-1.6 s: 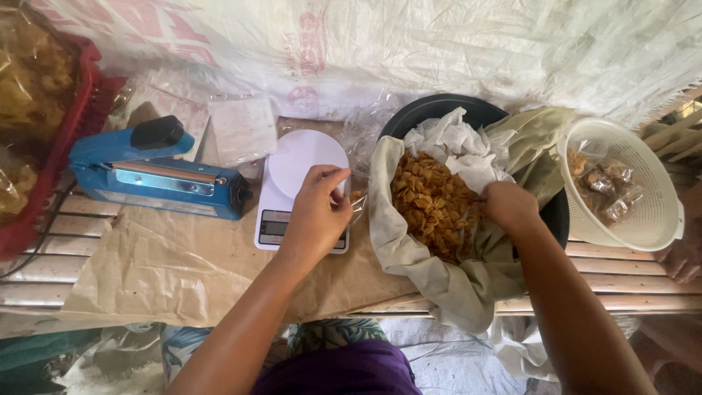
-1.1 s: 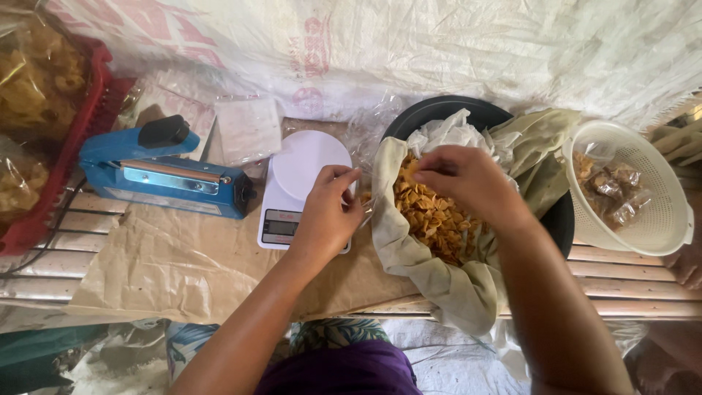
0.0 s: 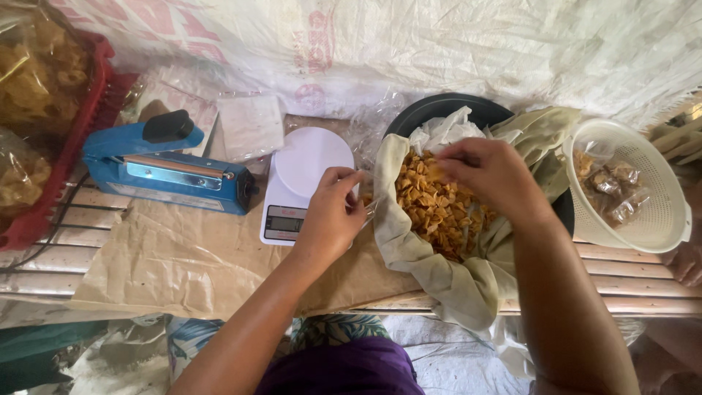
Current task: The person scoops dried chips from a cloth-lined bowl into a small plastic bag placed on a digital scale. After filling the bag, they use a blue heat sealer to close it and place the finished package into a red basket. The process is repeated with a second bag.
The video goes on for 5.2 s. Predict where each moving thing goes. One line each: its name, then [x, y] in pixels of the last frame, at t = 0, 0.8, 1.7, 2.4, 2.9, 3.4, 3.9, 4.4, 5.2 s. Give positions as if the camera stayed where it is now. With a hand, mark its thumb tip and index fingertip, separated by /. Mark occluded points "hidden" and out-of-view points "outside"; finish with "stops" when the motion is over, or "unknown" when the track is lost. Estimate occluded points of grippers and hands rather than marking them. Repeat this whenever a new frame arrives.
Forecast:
right hand: [442, 169]/[440, 164] [442, 200]/[440, 180] [430, 185]/[431, 181] [422, 206]/[423, 202] [444, 219]/[454, 198] [446, 189]/[442, 176] [431, 217]/[435, 214] [408, 189]/[408, 184] [426, 192]/[434, 174]

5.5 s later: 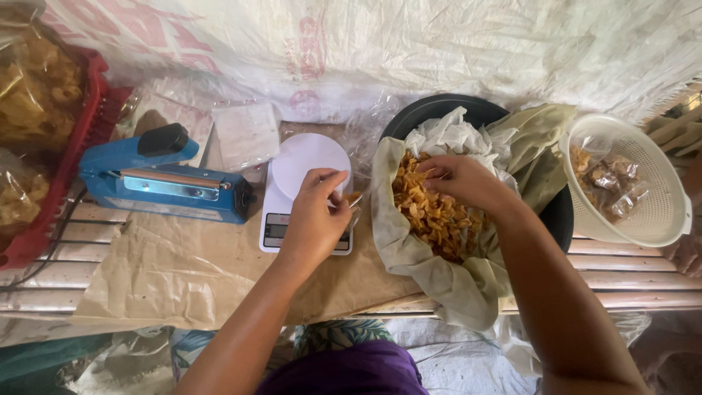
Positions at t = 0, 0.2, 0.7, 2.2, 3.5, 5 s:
right hand: [427, 185]/[422, 172] [441, 174]/[434, 169] [433, 192]/[436, 188] [416, 185]/[421, 182] [440, 190]/[439, 186] [442, 205]/[444, 199]

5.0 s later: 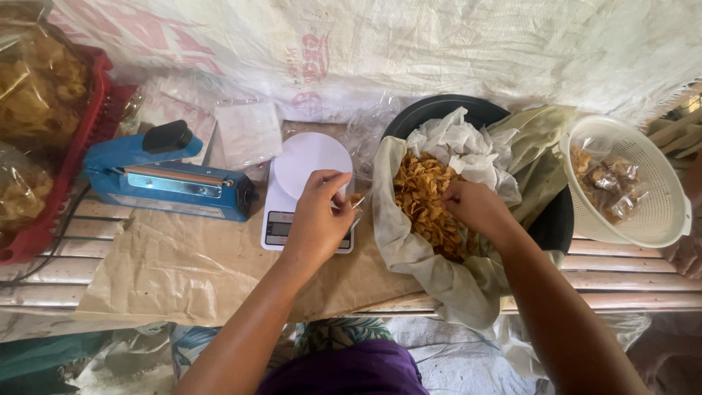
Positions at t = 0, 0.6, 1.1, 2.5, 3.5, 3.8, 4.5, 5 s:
small clear plastic bag of chips: [355, 202] [356, 203] [352, 202] [328, 162] [336, 180] [338, 182] stops
left hand: [348, 205]/[351, 175] [350, 205]/[352, 176] [344, 205]/[352, 174] [320, 162]/[327, 141] [319, 178]/[334, 152] [319, 177]/[335, 153] [321, 178]/[335, 153] [327, 183]/[341, 156]
right hand: [443, 205]/[445, 198] [448, 184]/[442, 174] [369, 182]/[354, 178] [459, 198]/[456, 188] [446, 180]/[440, 162] [453, 191]/[441, 181] [449, 187]/[441, 177] [433, 197]/[424, 186]

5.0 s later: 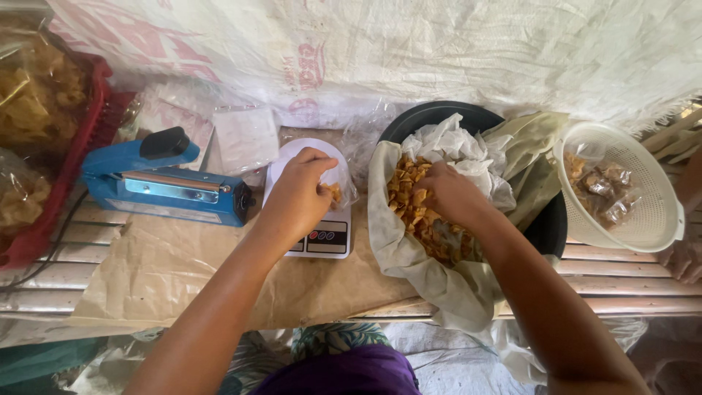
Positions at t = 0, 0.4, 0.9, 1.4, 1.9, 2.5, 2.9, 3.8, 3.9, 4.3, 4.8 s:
small clear plastic bag of chips: [333, 193] [332, 194] [331, 196] [305, 193] [310, 169] [303, 178] [297, 188] [301, 179] [317, 183] [332, 175] [330, 181]
left hand: [320, 190]/[335, 164] [319, 191]/[332, 164] [319, 193]/[331, 166] [292, 190]/[308, 168] [293, 150]/[302, 150] [283, 188]/[297, 187] [283, 197]/[301, 191] [307, 197]/[305, 181] [308, 189]/[315, 171] [319, 154]/[329, 137] [317, 168]/[327, 150]
right hand: [427, 206]/[418, 194] [427, 202]/[421, 193] [350, 168]/[347, 158] [326, 174]/[318, 168] [342, 172]/[336, 165] [348, 199]/[344, 192] [378, 189]/[366, 169] [411, 193]/[407, 162] [410, 214]/[413, 171] [466, 202]/[453, 183] [426, 211]/[428, 199]

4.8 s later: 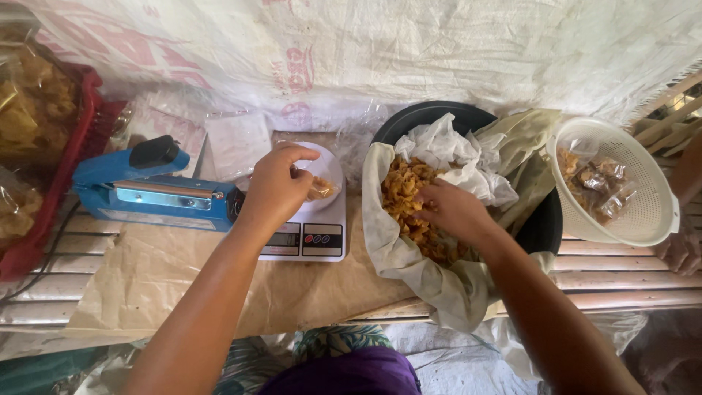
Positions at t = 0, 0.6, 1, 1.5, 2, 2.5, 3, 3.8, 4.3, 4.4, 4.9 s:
small clear plastic bag of chips: [320, 187] [329, 197] [328, 200] [308, 183] [309, 183] [315, 187] [315, 191] [323, 196] [302, 184] [299, 185] [295, 180]
left hand: [307, 173]/[316, 156] [315, 184]/[326, 165] [314, 190]/[324, 167] [295, 179]/[304, 153] [298, 181]/[309, 157] [302, 184]/[313, 159] [306, 189]/[317, 164] [310, 193]/[320, 169] [282, 183]/[296, 169] [275, 174]/[291, 166] [281, 193]/[292, 179]
right hand: [419, 212]/[421, 200] [403, 172]/[401, 171] [350, 162]/[349, 154] [428, 225]/[415, 200] [446, 180]/[441, 172] [424, 212]/[423, 203] [431, 212]/[430, 202] [377, 180]/[380, 171] [322, 173]/[318, 171] [328, 174]/[323, 171] [337, 199]/[314, 192]

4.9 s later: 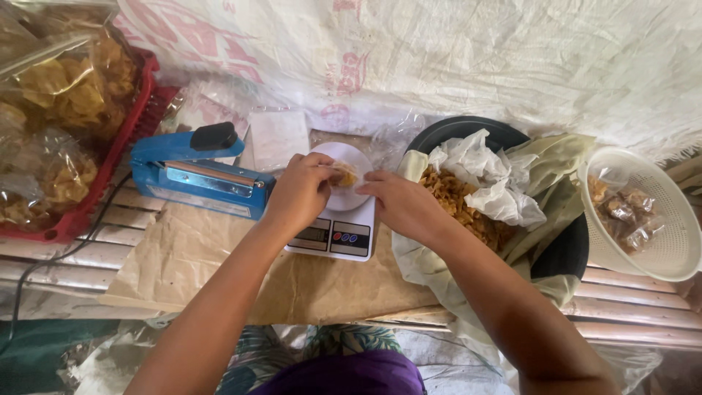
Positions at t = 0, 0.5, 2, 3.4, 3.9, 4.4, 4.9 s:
left hand: [326, 186]/[339, 175] [315, 169]/[325, 158] [323, 198]/[338, 183] [318, 215]/[333, 202] [308, 217]/[320, 201] [311, 211]/[328, 200] [320, 202]/[321, 190]
right hand: [380, 198]/[358, 189] [444, 174]/[433, 160] [446, 213]/[445, 206] [384, 195]/[378, 190] [344, 192]/[344, 188] [432, 177]/[418, 158] [376, 214]/[366, 194]

